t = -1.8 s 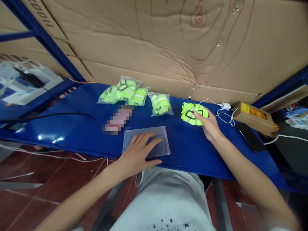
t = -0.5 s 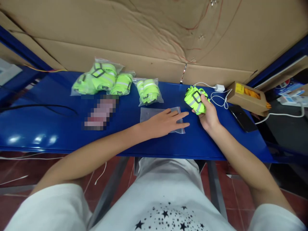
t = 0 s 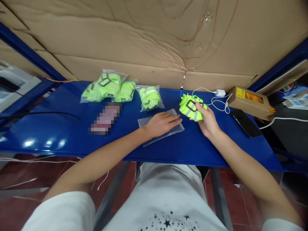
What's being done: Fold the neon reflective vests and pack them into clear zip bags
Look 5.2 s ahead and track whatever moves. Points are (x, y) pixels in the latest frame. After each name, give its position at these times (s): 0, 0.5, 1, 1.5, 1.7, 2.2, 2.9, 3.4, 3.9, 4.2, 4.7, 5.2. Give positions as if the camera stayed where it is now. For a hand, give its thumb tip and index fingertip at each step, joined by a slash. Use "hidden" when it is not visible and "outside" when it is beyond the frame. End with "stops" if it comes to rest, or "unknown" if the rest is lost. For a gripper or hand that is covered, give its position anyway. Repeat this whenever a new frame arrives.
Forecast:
neon reflective vest: (192, 108) (192, 122) (194, 127) (190, 116) (189, 119) (188, 121) (189, 114) (192, 124) (192, 121) (186, 122) (184, 121) (184, 124)
clear zip bag: (161, 127) (163, 127) (166, 120) (161, 122) (159, 125) (158, 130) (158, 125) stops
left hand: (176, 124)/(181, 122) (178, 124)/(177, 123) (174, 116)/(176, 114) (177, 120)/(178, 119) (179, 121)/(179, 112) (181, 131)/(181, 106) (180, 131)/(177, 98) (182, 142)/(187, 109) (183, 140)/(187, 107) (180, 141)/(186, 107) (181, 137)/(185, 107) (178, 139)/(183, 104)
right hand: (195, 102)/(193, 103) (202, 115)/(189, 114) (203, 126)/(191, 115) (187, 119)/(191, 110) (185, 119)/(187, 112) (185, 119)/(186, 115) (188, 112)/(190, 107) (188, 122)/(188, 116) (190, 119)/(190, 113) (184, 121)/(185, 114) (183, 123)/(184, 107) (183, 135)/(181, 119)

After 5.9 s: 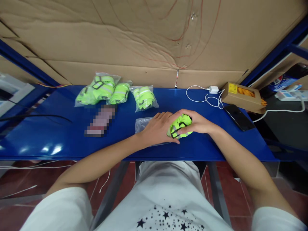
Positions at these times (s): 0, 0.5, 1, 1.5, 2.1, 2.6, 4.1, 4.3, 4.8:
neon reflective vest: (180, 126) (174, 120) (173, 123) (156, 119) (149, 130) (150, 122) (153, 122) stops
clear zip bag: (155, 131) (151, 124) (152, 122) (152, 121) (155, 129) (153, 118) (155, 119) (156, 120) (157, 121)
left hand: (177, 145)/(181, 113) (175, 135)/(178, 107) (176, 133)/(180, 105) (176, 130)/(178, 101) (170, 132)/(176, 102) (159, 105)/(164, 107) (156, 98)/(161, 105) stops
right hand: (178, 134)/(173, 118) (169, 127)/(171, 111) (173, 128)/(170, 115) (165, 119)/(167, 113) (166, 133)/(158, 127) (174, 113)/(174, 119) (174, 113)/(178, 115) (175, 114)/(179, 115) (177, 115)/(179, 115)

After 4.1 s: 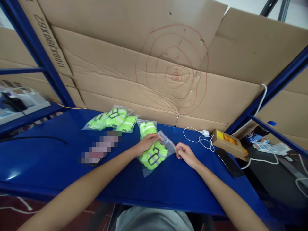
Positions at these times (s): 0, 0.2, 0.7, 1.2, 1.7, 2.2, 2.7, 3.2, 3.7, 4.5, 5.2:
neon reflective vest: (154, 156) (154, 157) (155, 157) (154, 163) (154, 165) (157, 167) (158, 170) (160, 169) (160, 169) (163, 166) (171, 156)
clear zip bag: (156, 153) (157, 154) (157, 156) (156, 160) (156, 163) (159, 165) (160, 170) (162, 168) (162, 168) (168, 162) (174, 152)
left hand: (162, 135)/(163, 141) (163, 136)/(164, 141) (164, 136)/(165, 141) (168, 141)/(166, 145) (167, 141)/(167, 146) (169, 144)/(167, 149) (172, 152)/(170, 154) (132, 137)/(133, 130) (123, 145)/(124, 136) (171, 156)/(171, 150) (171, 162)/(171, 161)
right hand: (174, 150)/(177, 152) (175, 151)/(178, 153) (176, 152)/(178, 152) (174, 157)/(176, 157) (173, 156)/(174, 157) (172, 154)/(175, 158) (170, 155)/(171, 157) (170, 156)/(169, 155) (171, 155)/(169, 155) (178, 145)/(178, 150) (182, 145)/(182, 148)

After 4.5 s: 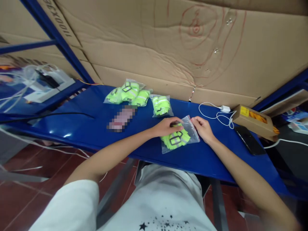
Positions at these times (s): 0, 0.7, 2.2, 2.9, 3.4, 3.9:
neon reflective vest: (175, 137) (184, 129) (193, 122) (193, 116) (204, 94) (190, 121)
clear zip bag: (180, 135) (186, 126) (189, 128) (187, 117) (211, 78) (225, 62)
left hand: (183, 129)/(183, 124) (182, 134)/(183, 134) (184, 133)/(180, 136) (176, 116)/(174, 119) (177, 120)/(178, 121) (179, 121)/(179, 123)
right hand: (191, 119)/(191, 124) (195, 120)/(195, 122) (185, 131)/(188, 133) (198, 111)/(200, 110) (231, 58)/(234, 56) (257, 53)/(262, 53)

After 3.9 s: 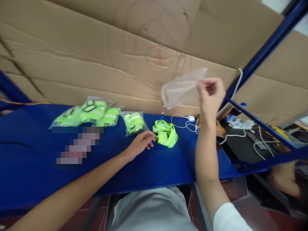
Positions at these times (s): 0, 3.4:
clear zip bag: (183, 89) (163, 105)
left hand: (156, 136)/(156, 138) (140, 125)/(139, 121)
right hand: (200, 84)/(203, 85) (175, 113)/(177, 111)

